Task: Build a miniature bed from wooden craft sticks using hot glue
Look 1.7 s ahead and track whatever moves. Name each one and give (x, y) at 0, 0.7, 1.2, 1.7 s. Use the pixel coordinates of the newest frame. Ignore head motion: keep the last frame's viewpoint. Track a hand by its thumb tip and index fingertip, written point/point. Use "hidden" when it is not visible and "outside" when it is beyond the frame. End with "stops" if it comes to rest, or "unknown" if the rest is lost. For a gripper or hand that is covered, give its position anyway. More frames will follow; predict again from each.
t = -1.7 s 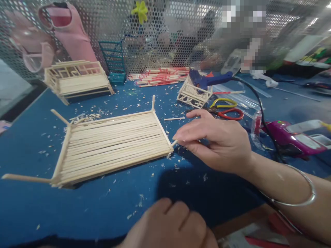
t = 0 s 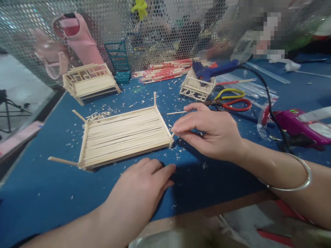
left hand: (167, 178)/(172, 171) (170, 168)/(173, 174) (183, 170)/(185, 176) (160, 165)/(159, 166)

